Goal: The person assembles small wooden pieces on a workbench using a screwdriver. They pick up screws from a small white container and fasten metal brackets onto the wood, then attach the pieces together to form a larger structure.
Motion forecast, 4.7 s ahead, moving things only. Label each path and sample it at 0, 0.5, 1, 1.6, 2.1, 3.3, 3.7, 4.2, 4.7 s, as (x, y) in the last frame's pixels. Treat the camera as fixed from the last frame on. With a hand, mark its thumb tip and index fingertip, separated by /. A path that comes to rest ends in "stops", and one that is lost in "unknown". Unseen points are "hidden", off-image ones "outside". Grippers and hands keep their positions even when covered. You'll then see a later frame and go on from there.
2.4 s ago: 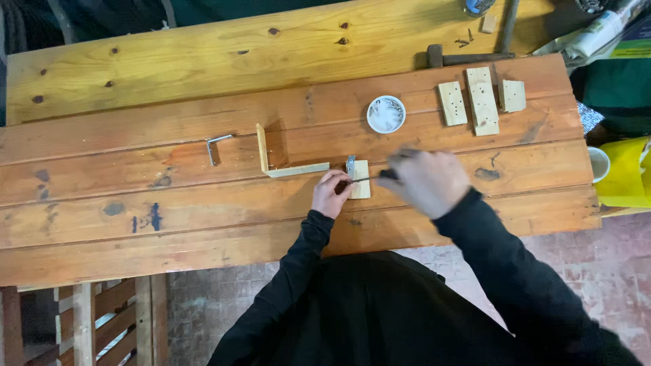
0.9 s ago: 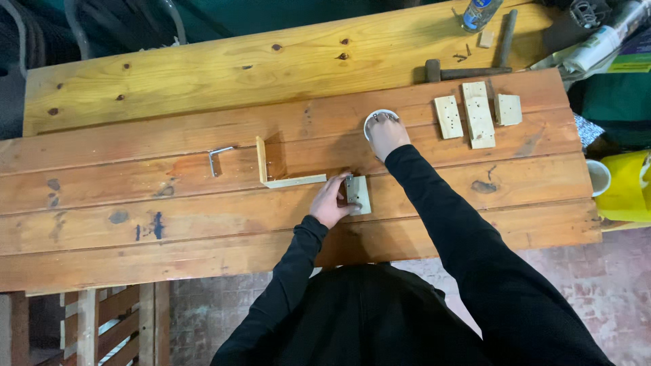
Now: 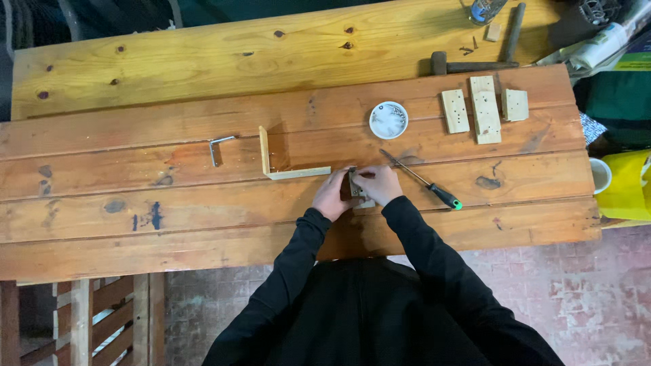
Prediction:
screwdriver with black and green handle: (424, 183) (424, 183) (424, 183) (445, 179) (398, 170) (380, 177) (366, 168) (355, 158) (357, 164)
left hand: (364, 202)/(354, 169) (348, 188)/(349, 177) (347, 183)/(350, 177) stops
right hand: (356, 179)/(356, 175) (352, 181)/(355, 179) (354, 181)/(359, 183) (456, 197)/(470, 182) (396, 168)/(410, 160) (375, 177)/(386, 171) (370, 171)/(364, 154) (365, 171)/(348, 162) (361, 170)/(360, 165)

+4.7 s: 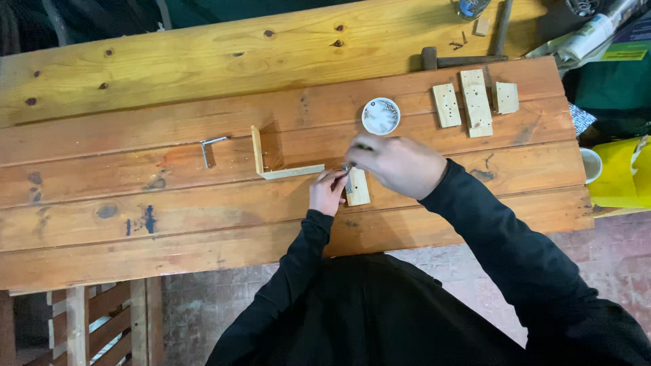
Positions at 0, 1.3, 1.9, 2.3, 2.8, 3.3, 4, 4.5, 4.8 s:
right hand: (356, 165)/(356, 160) (343, 168)/(359, 159) (353, 165)/(353, 157) (362, 167)/(358, 163) (354, 171)/(354, 164) (354, 163)/(356, 167) (339, 173)/(350, 151) (351, 173)/(356, 165) (337, 167)/(356, 151)

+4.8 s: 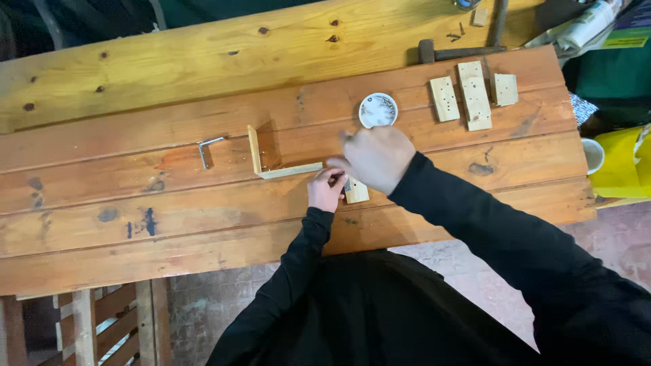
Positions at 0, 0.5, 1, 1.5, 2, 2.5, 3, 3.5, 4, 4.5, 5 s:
screwdriver with black and green handle: (346, 163) (348, 160) (418, 157) (452, 164) stops
wooden block with metal bracket: (356, 187) (356, 185) (360, 188) (386, 215) (388, 214) (389, 213) (389, 213) (387, 213) (349, 182) (347, 171) (350, 160)
small wooden block with drilled holes: (445, 99) (445, 99) (445, 99) (445, 99) (450, 95) (412, 128) (374, 175) (374, 175) (374, 175) (369, 173) (369, 185)
left hand: (347, 177)/(344, 171) (348, 177)/(345, 171) (351, 180)/(349, 174) (393, 203)/(393, 201) (385, 194)/(391, 186) (363, 179)/(356, 155) (351, 188)/(348, 176) (373, 233)/(367, 204) (361, 196)/(347, 169) (357, 183)/(336, 164) (359, 189)/(361, 177)
right hand: (336, 165)/(354, 148) (357, 166)/(350, 154) (434, 154)/(442, 149) (465, 180)/(476, 172) (435, 118)/(451, 110) (420, 154)/(433, 136) (388, 189)/(381, 158) (405, 205)/(407, 200) (374, 169)/(372, 161) (374, 175)/(373, 160) (368, 180)/(370, 178)

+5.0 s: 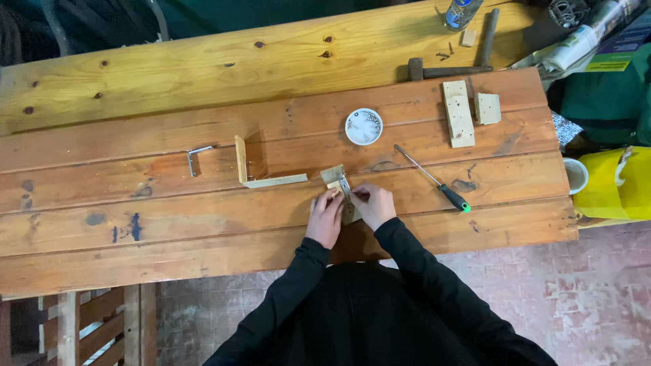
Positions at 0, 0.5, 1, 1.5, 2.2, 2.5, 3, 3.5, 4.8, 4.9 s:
right hand: (351, 196)/(353, 194) (350, 194)/(353, 192) (352, 193)/(355, 192) (353, 192)/(356, 190) (370, 139)/(369, 141) (371, 132)/(369, 135) (365, 134)/(366, 136) (360, 194)/(357, 192) (394, 186)/(408, 177) (421, 195)/(448, 176)

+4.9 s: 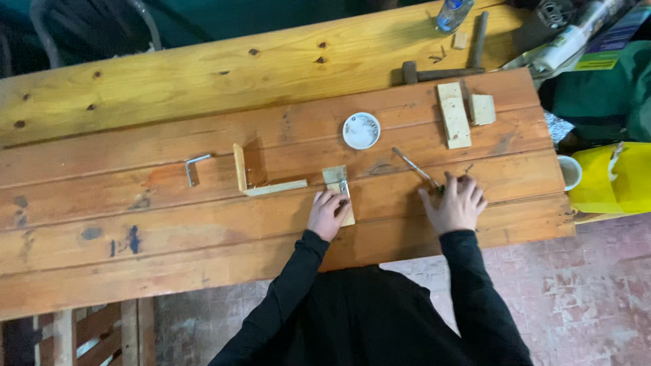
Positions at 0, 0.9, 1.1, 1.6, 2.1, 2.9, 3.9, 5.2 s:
screwdriver with black and green handle: (430, 180) (373, 194) (368, 194) (350, 196) (348, 197) (342, 194) (333, 197) (306, 215)
right hand: (421, 195)/(447, 176) (379, 190)/(389, 172) (376, 189)/(386, 171) (354, 194)/(350, 182) (359, 195)/(361, 186) (349, 202)/(353, 174) (346, 193)/(356, 188) (338, 206)/(359, 189)

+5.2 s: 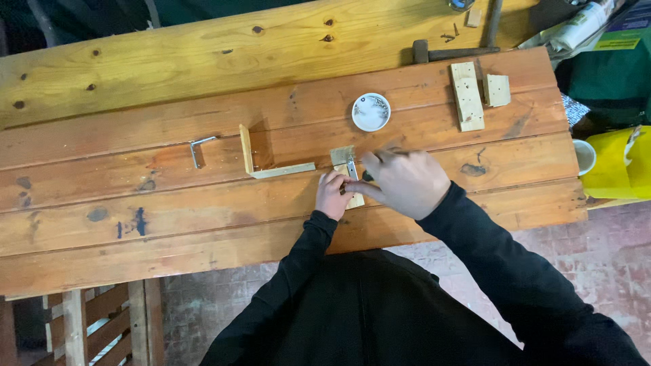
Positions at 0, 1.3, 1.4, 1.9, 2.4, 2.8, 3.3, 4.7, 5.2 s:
screwdriver with black and green handle: (366, 174) (421, 172) (425, 170) (408, 159) (408, 159) (408, 159) (408, 159) (407, 122) (417, 134)
left hand: (355, 189)/(351, 184) (359, 187)/(357, 176) (357, 187)/(355, 177) (360, 190)/(354, 181) (360, 188)/(354, 180) (360, 189)/(356, 179) (352, 176)/(350, 168) stops
right hand: (353, 186)/(375, 169) (417, 190)/(423, 176) (408, 188)/(412, 164) (366, 115)/(366, 113) (362, 170)/(361, 166) (353, 169)/(359, 167) (353, 169)/(361, 167) (381, 154)/(390, 144) (377, 155)/(387, 144)

